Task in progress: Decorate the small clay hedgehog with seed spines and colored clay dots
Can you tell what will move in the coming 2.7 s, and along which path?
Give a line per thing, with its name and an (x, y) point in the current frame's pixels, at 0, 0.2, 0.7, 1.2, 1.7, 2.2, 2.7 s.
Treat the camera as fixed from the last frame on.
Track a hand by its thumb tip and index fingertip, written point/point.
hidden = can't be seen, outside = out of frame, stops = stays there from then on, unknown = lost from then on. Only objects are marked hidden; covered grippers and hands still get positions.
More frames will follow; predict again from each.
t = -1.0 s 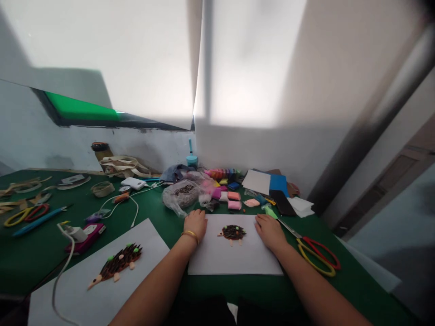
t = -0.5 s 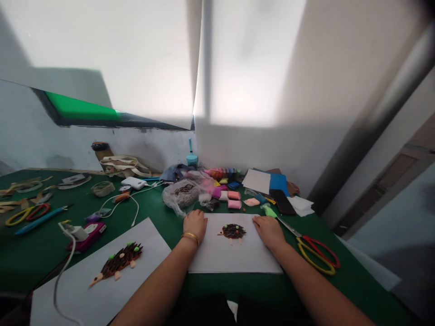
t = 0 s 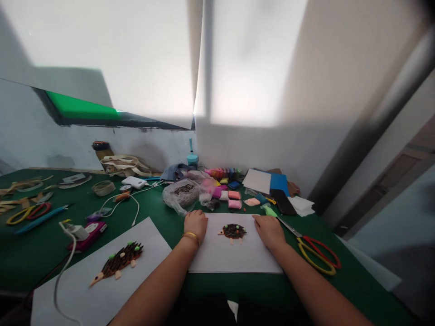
left hand: (207, 219)/(205, 219) (206, 219)/(204, 216) (206, 218)/(207, 218) (208, 215)/(201, 203) (203, 216)/(204, 210) stops

